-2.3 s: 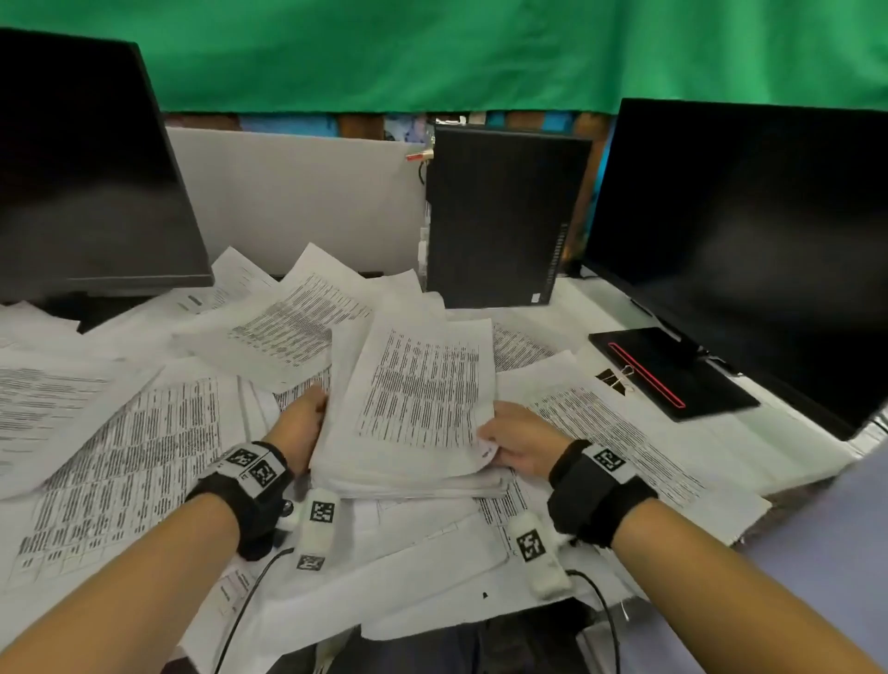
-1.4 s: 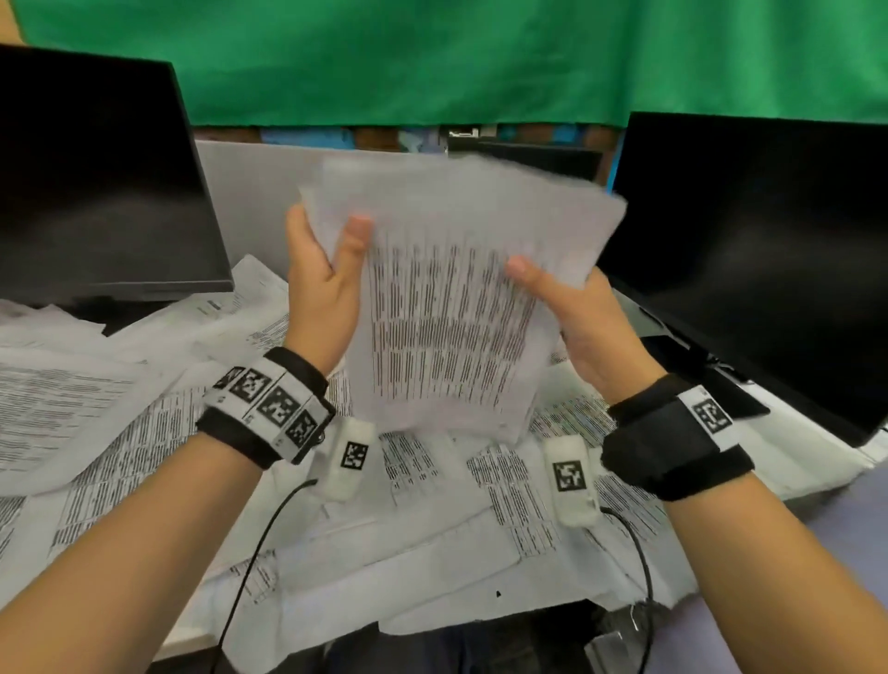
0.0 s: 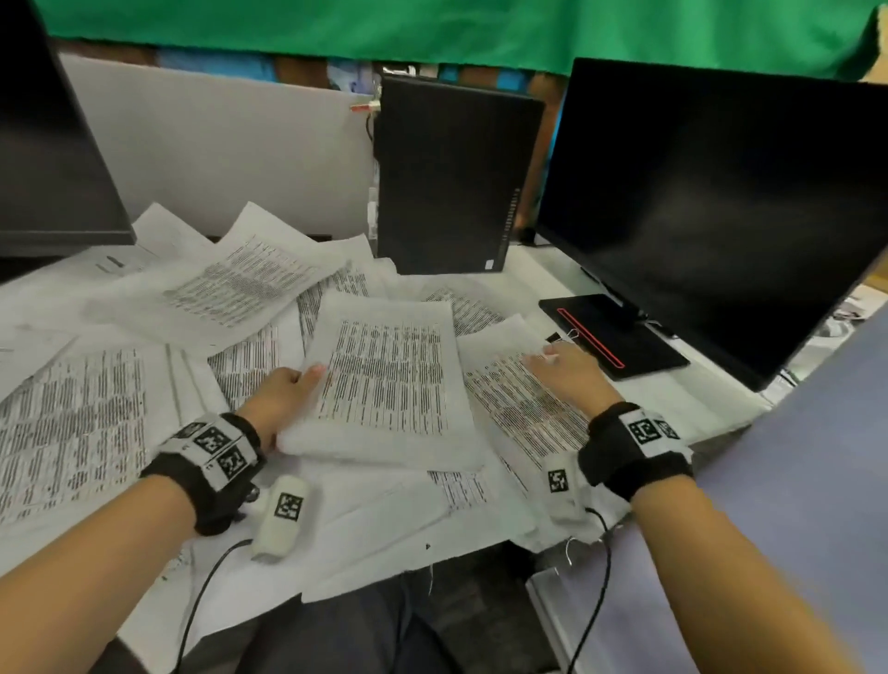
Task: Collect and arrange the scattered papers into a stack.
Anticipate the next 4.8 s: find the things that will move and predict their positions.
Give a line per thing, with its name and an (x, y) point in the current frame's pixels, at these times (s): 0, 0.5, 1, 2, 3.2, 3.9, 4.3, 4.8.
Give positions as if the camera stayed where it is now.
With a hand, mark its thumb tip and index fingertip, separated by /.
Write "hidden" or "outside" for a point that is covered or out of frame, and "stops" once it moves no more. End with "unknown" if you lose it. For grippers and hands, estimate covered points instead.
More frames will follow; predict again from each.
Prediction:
thick stack of printed papers: (384, 378) (384, 380) (381, 380) (380, 367) (379, 373) (379, 439) (379, 439) (383, 379)
loose printed sheets: (524, 406) (523, 426) (513, 415) hidden hidden hidden hidden hidden
printed sheets marked IT: (465, 308) (465, 308) (465, 308) (465, 308) (539, 194) (396, 312) (448, 329) hidden
left hand: (324, 362)/(315, 392) (326, 387)/(313, 394) (322, 378)/(315, 406) (295, 346)/(322, 381) (320, 387)/(326, 395) (332, 370)/(325, 343) (295, 390)/(308, 351) (297, 357)/(298, 361)
right hand: (522, 356)/(543, 354) (542, 423)/(566, 408) (537, 433)/(549, 414) (420, 351)/(431, 345) (569, 260)/(584, 251) (438, 355)/(447, 325) (510, 310)/(507, 310) (431, 341)/(453, 342)

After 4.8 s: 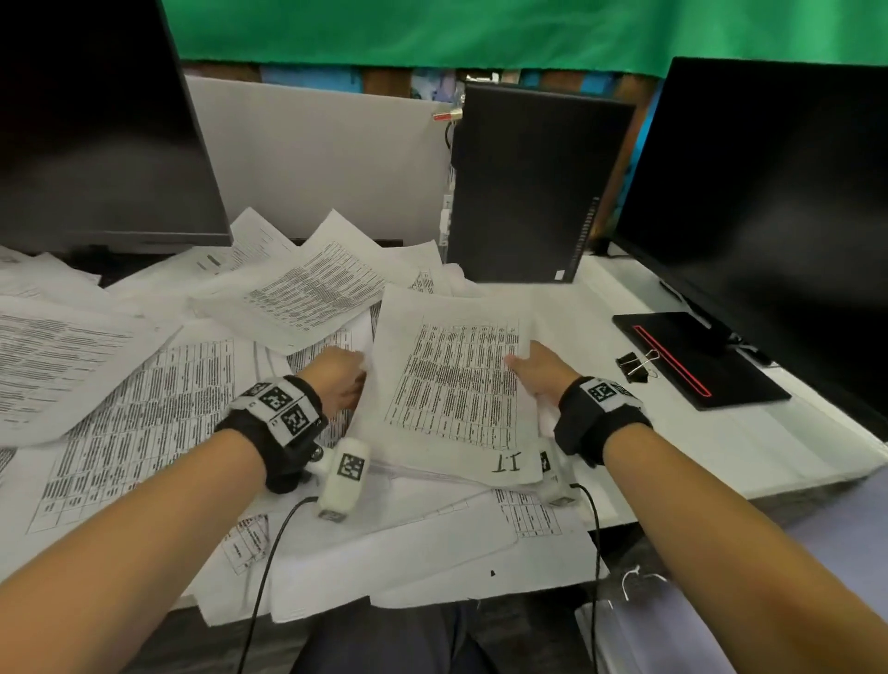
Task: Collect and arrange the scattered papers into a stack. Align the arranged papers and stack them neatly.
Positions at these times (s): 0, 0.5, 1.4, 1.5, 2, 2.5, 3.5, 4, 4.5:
thick stack of printed papers: (451, 389) (481, 272) (573, 250) (597, 267) (571, 356) (533, 358) stops
bunch of printed sheets: hidden hidden (410, 318) (410, 318) (410, 318) (402, 323) (407, 363) (364, 117) (356, 260)
left hand: (370, 361)/(370, 364) (396, 276)/(404, 259) (497, 393)/(496, 372) (534, 441)/(538, 411) (461, 440)/(497, 418) (388, 363)/(389, 345) (315, 371)/(312, 365) (298, 169)/(285, 132) (303, 232)/(305, 210)
right hand: (499, 353)/(520, 354) (523, 292)/(515, 279) (623, 270)/(632, 270) (657, 268)/(665, 277) (622, 354)/(639, 358) (470, 371)/(495, 392) (432, 284)/(446, 304) (446, 214)/(446, 174) (381, 224)/(385, 198)

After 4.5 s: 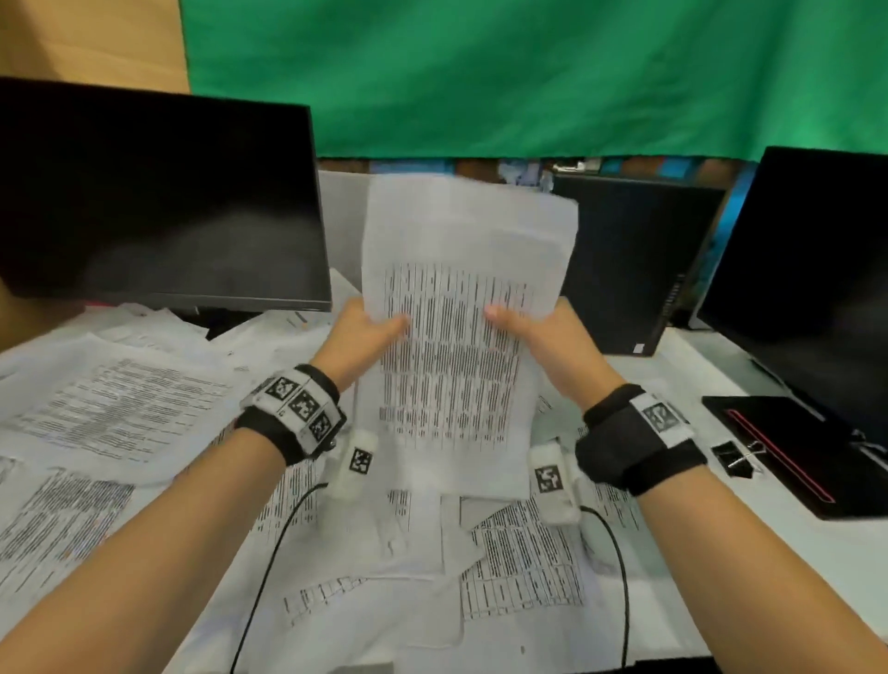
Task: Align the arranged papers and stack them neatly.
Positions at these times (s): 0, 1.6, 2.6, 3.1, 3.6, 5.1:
bunch of printed sheets: (458, 341) (447, 315) (441, 353) (438, 373) (455, 345) (465, 375)
left hand: (414, 313)/(416, 294) (390, 369)/(408, 375) unknown
right hand: (488, 310)/(489, 284) (534, 315)/(524, 313) unknown

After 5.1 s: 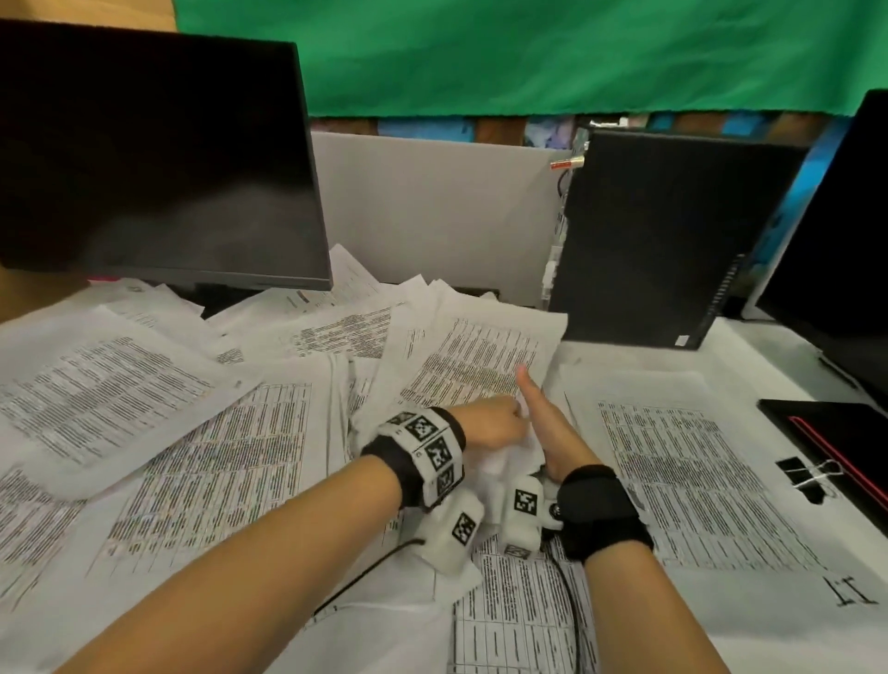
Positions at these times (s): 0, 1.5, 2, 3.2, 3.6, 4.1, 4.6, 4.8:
bunch of printed sheets: (472, 368) (434, 390) hidden hidden hidden hidden hidden hidden
second stack of printed papers: (215, 466) (255, 460) (384, 245) (472, 287) (477, 329) (482, 303) (461, 339) (447, 422)
left hand: (522, 427)/(518, 424) (205, 473)/(169, 470) (277, 311)/(248, 264) (393, 301)/(392, 276) (414, 215)/(412, 189) (431, 244)/(429, 229) (365, 360)/(361, 377) (351, 415)/(356, 442)
right hand: (513, 371)/(503, 377) (270, 532)/(272, 496) (416, 356)/(417, 319) (526, 344)/(525, 309) (560, 255)/(550, 231) (519, 295)/(529, 268) (506, 385)/(511, 386) (497, 441)/(497, 443)

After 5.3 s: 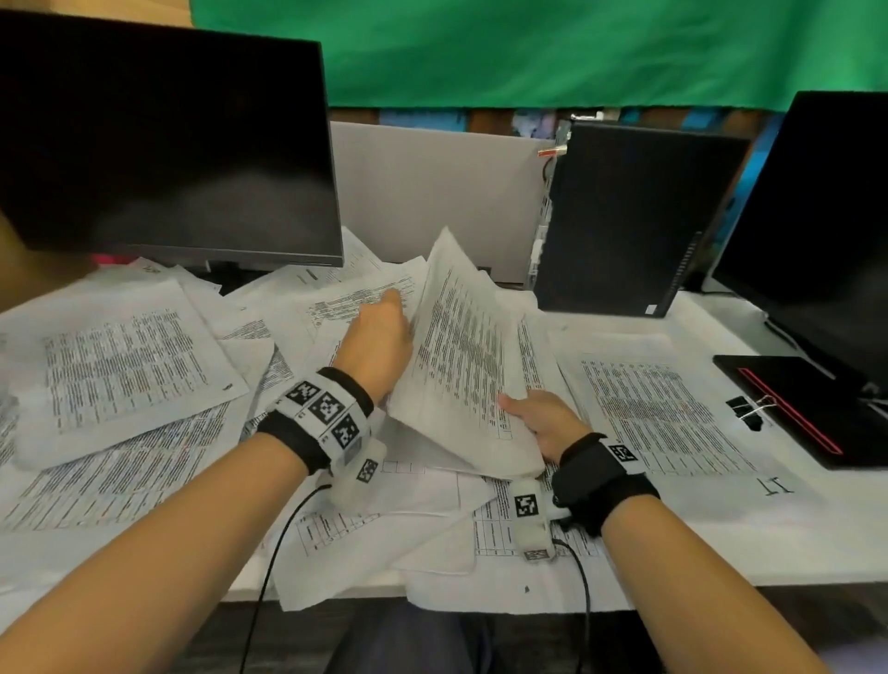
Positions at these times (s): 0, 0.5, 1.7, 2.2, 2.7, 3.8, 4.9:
second stack of printed papers: (465, 354) (459, 392) (455, 385) (461, 441) (467, 392) (500, 409) (462, 389)
printed sheet marked IT: (340, 354) (448, 269) (349, 349) (444, 303) (467, 383) hidden hidden
printed table sheet: (347, 303) (347, 303) (347, 303) (347, 303) (347, 303) (450, 326) (457, 380)
left hand: (401, 316)/(399, 319) (336, 253)/(343, 263) (327, 367)/(320, 366) (379, 308)/(377, 312) (401, 380)/(389, 372) (476, 376)/(476, 378) (394, 287)/(391, 292)
right hand: (494, 401)/(496, 408) (497, 391)/(528, 390) (490, 403)/(494, 394) (500, 386)/(498, 391) (499, 394)/(504, 386) (516, 376)/(508, 377) (500, 384)/(501, 383)

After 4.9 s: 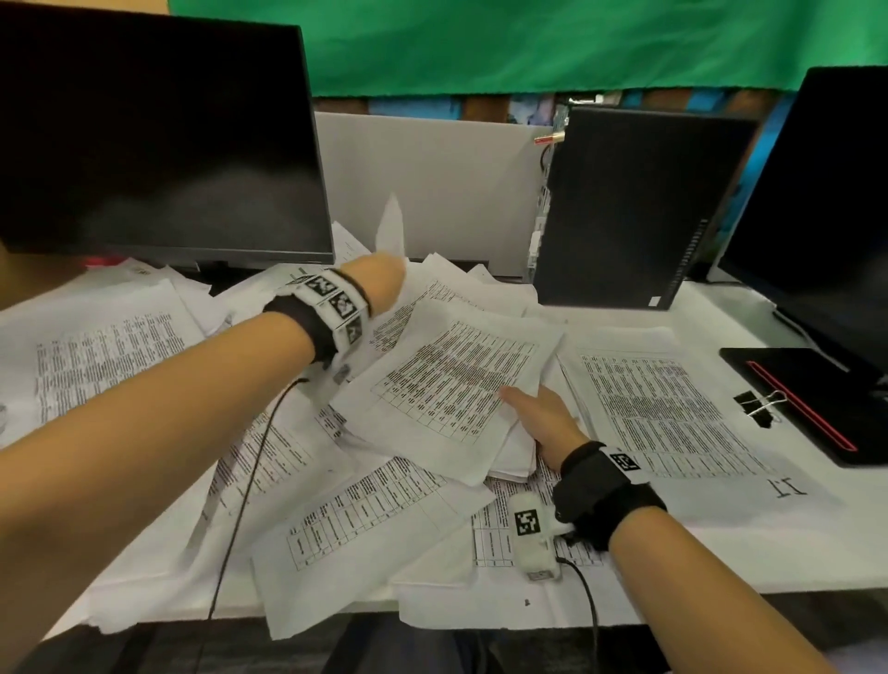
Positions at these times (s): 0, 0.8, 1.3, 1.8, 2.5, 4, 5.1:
second stack of printed papers: (458, 389) (470, 379) (410, 375) (419, 396) (407, 378) (479, 301) (468, 285)
printed table sheet: (104, 359) (164, 362) (156, 369) (280, 248) (187, 161) hidden hidden
left hand: (384, 285)/(382, 290) (149, 329)/(106, 321) (119, 400)/(99, 406) (227, 277)/(212, 277) (51, 94)/(80, 102) (447, 204)/(447, 189) (427, 319)/(410, 322)
right hand: (497, 384)/(499, 382) (503, 405)/(501, 403) (455, 392)/(450, 374) (380, 268)/(362, 278) (433, 399)/(470, 385) (551, 196)/(542, 184) (524, 351)/(519, 349)

